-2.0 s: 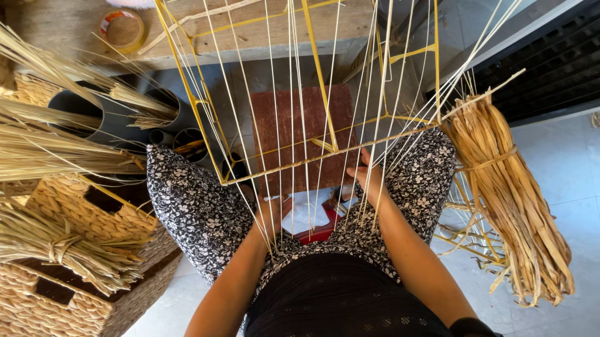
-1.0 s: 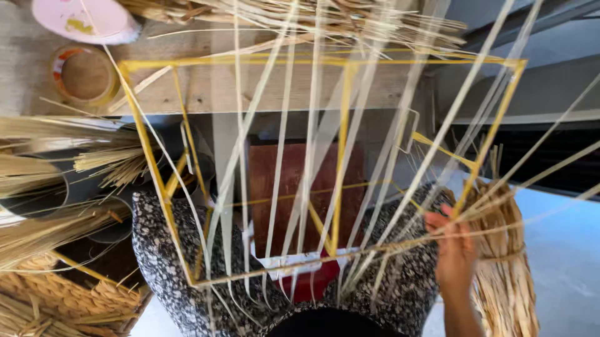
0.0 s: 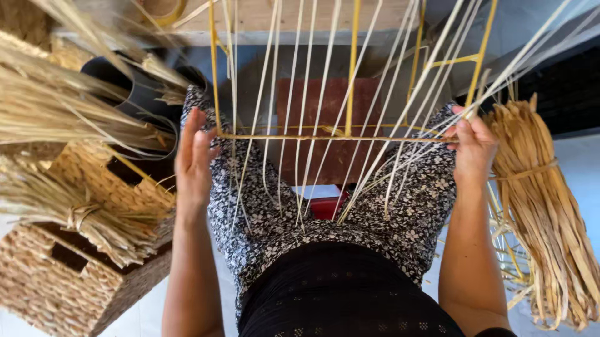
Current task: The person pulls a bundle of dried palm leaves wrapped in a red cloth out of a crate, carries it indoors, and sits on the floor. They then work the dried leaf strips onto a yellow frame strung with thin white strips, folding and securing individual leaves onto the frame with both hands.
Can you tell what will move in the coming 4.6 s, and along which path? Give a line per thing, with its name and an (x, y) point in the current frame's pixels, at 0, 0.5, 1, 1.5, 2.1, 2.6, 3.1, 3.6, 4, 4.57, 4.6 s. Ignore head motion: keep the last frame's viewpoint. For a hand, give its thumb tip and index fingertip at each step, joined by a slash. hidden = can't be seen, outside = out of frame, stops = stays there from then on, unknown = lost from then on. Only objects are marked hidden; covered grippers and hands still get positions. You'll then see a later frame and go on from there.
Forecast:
yellow wire frame strung with white strips: (337, 61) (346, 74) (347, 113) stops
left hand: (197, 136)/(206, 121) (215, 160)/(232, 154) (257, 186)/(259, 175) (291, 190)/(298, 171) (299, 203)/(315, 185) (300, 202)/(321, 191) (304, 210)/(322, 200) (303, 213)/(324, 207) (307, 220)/(316, 223) (299, 209)/(314, 212) (299, 209)/(313, 212)
right hand: (461, 120)/(457, 109) (461, 141)/(459, 127) (450, 172)/(445, 168) (381, 195)/(364, 178) (383, 222)/(375, 223) (394, 215)/(385, 201) (362, 216)/(359, 225) (366, 235)/(361, 242) (352, 216)/(349, 211) (343, 224)/(352, 231) (343, 224)/(353, 231)

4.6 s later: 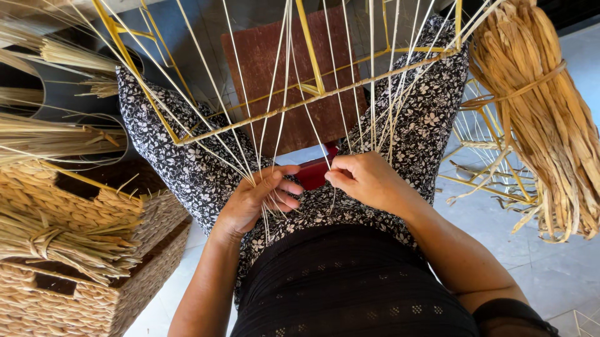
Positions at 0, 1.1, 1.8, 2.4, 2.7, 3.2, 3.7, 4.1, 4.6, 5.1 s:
yellow wire frame strung with white strips: (300, 45) (300, 45) (300, 45) (288, 17) (285, 13) (282, 9) (277, 10) (274, 11) (270, 14) (266, 8)
dried leaf binding band: (532, 87) (532, 87) (532, 87) (532, 87) (532, 87) (532, 87) (532, 87) (527, 82) (544, 114) hidden
left hand: (277, 172)/(295, 171) (294, 168)/(289, 151) (266, 173)/(248, 134) (175, 143)/(205, 126) (176, 143)/(206, 129) (176, 143)/(205, 130) (168, 144)/(198, 135) (158, 150)/(188, 144) (160, 148)/(189, 144) (159, 144)/(190, 135)
right hand: (329, 177)/(340, 182) (319, 154)/(325, 149) (401, 126)/(422, 97) (350, 100)/(352, 99) (349, 73)/(348, 73) (344, 118)/(348, 110) (553, 92)/(551, 86) (540, 89)/(546, 93) (596, 76)/(598, 72) (571, 76)/(577, 72)

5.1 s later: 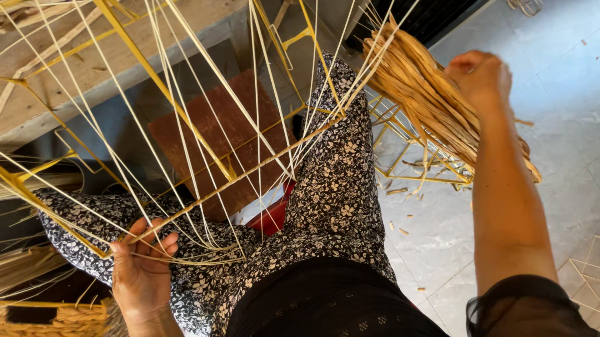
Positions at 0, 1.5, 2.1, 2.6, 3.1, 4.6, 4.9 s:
yellow wire frame strung with white strips: (171, 103) (170, 99) (173, 100) (181, 104) (189, 108) (190, 94) (194, 95)
single dried leaf strip: hidden (465, 74) (483, 52) hidden hidden (184, 199) (174, 193)
left hand: (110, 246)/(143, 224) (89, 260)/(112, 247) (84, 265)/(107, 251) (88, 265)/(96, 248) (88, 269)/(94, 254) (143, 212)/(146, 206) (101, 227)/(115, 213)
right hand: (457, 70)/(459, 65) (441, 68)/(443, 63) (477, 41)/(475, 38) unknown

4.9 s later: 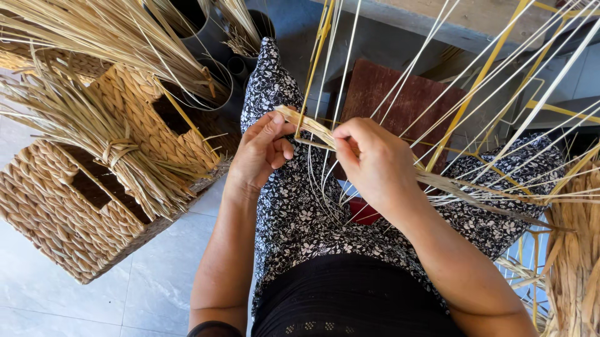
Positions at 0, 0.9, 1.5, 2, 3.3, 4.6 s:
single dried leaf strip: (366, 152) (332, 150) (324, 153) (342, 175) (351, 175) (354, 175)
left hand: (280, 119)/(291, 117) (261, 118)/(267, 111) (264, 128)/(271, 127) (306, 156)/(305, 129) (295, 142)/(297, 132) (306, 142)/(309, 137)
right hand: (334, 140)/(339, 137) (335, 155)/(338, 151) (330, 161)/(338, 162) (347, 187)/(352, 182) (360, 186)/(371, 179) (358, 155)/(347, 132)

